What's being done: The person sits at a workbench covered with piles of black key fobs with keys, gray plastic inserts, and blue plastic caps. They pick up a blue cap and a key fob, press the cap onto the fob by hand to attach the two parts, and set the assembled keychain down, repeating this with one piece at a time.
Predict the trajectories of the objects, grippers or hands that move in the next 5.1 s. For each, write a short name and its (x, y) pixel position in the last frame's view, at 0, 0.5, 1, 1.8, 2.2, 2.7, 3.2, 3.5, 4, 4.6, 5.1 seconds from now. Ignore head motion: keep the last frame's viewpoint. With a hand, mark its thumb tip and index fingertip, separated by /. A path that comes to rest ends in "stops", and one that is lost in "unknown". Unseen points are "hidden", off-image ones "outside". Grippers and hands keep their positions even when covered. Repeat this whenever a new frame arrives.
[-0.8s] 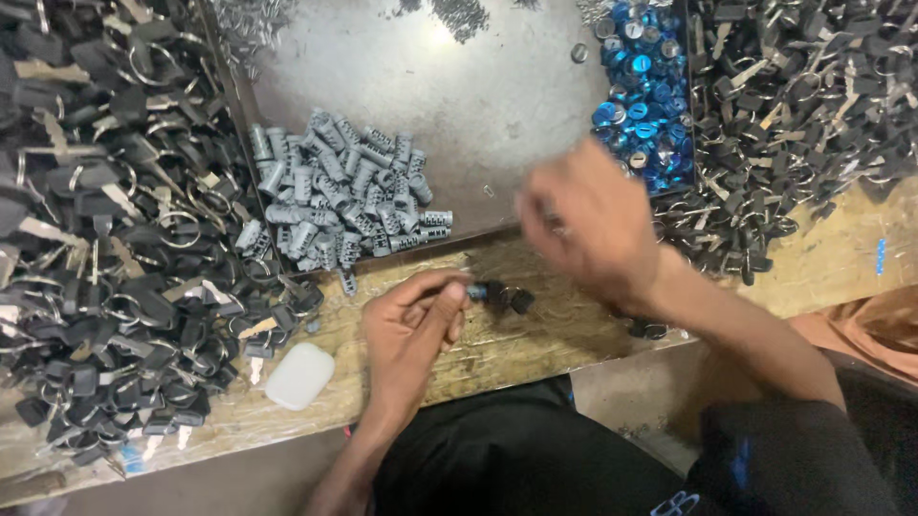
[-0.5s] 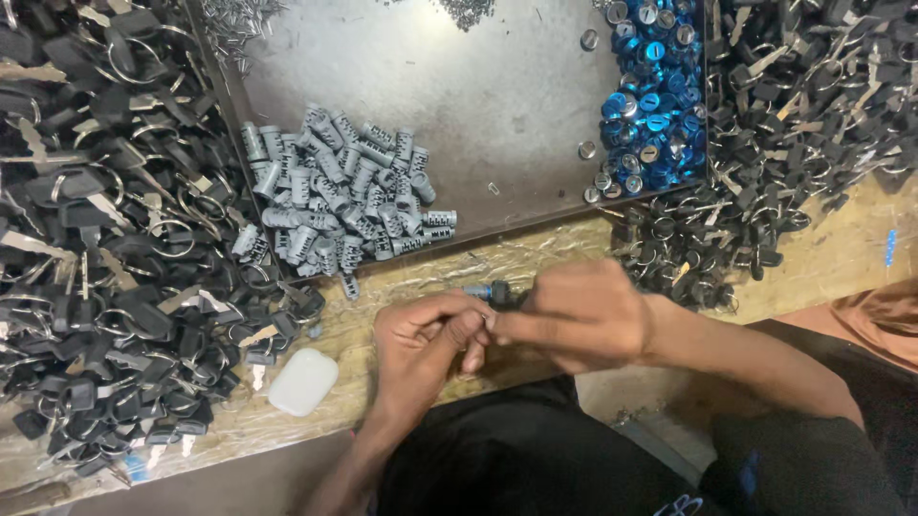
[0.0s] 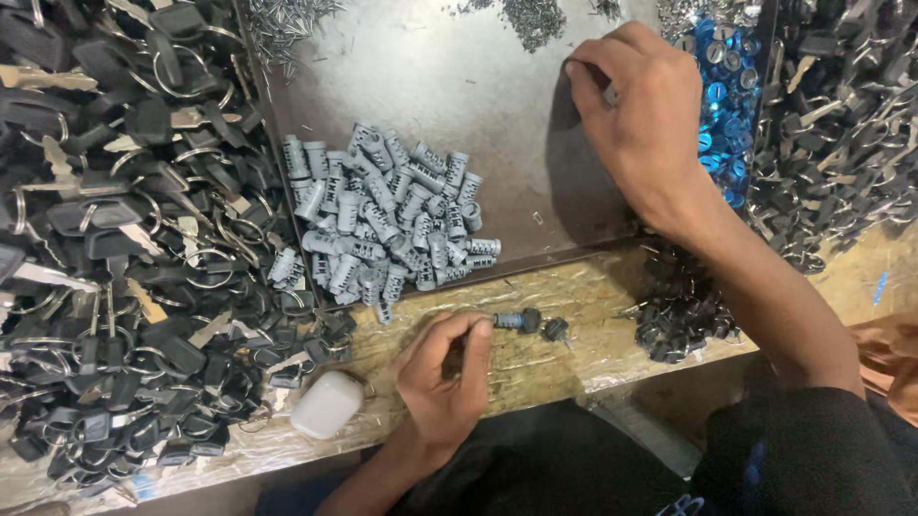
gray slotted lock cylinder insert: (483, 247) (483, 247) (483, 247) (483, 247) (483, 247) (483, 247) (481, 249) (506, 293) (542, 355) (545, 371) (545, 378)
left hand: (483, 324)/(481, 319) (526, 348)/(532, 351) (533, 355)/(528, 352) (506, 334)/(507, 332) (510, 341)/(524, 337) (513, 352)/(520, 348) (482, 341)/(485, 340) (482, 332)/(491, 336) (512, 351)/(521, 366) (522, 363)/(518, 364) (523, 369)/(513, 374)
right hand: (574, 76)/(573, 69) (562, 350)/(553, 347) (552, 350)/(548, 340) (611, 123)/(619, 113) (530, 351)/(544, 347) (549, 366)/(551, 349) (511, 258)/(510, 224) (575, 224)/(560, 187) (547, 355)/(550, 334) (541, 367)/(556, 355) (544, 380)/(557, 365)

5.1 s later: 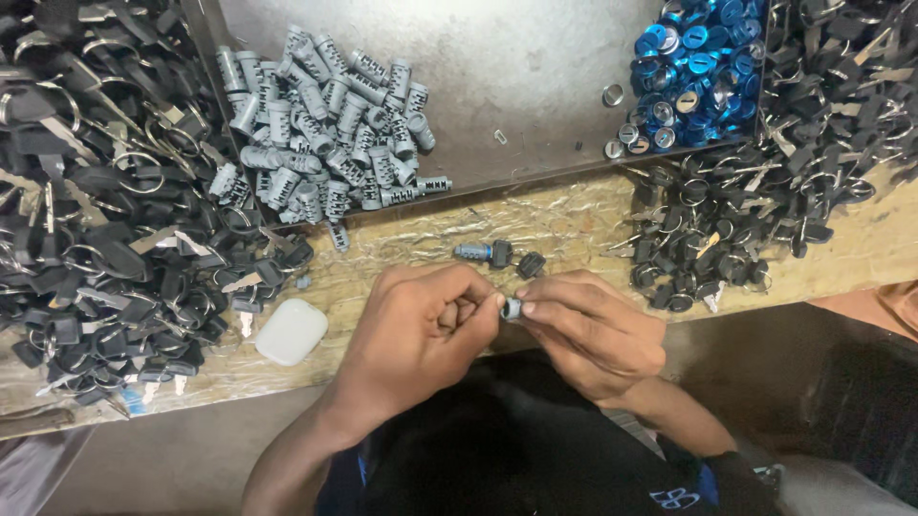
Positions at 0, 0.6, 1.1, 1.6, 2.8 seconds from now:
gray slotted lock cylinder insert: (511, 308) (470, 283) (458, 277) (469, 283) (513, 371)
small round blue cap: hidden hidden (561, 90) (545, 134) hidden
left hand: (495, 304)/(487, 311) (462, 279)/(466, 267) (462, 278)/(462, 261) (465, 283)/(465, 268) (517, 354)/(524, 333)
right hand: (522, 319)/(532, 300) (546, 256)/(552, 229) (579, 107)/(583, 84) (593, 155)/(589, 129) (507, 378)/(526, 341)

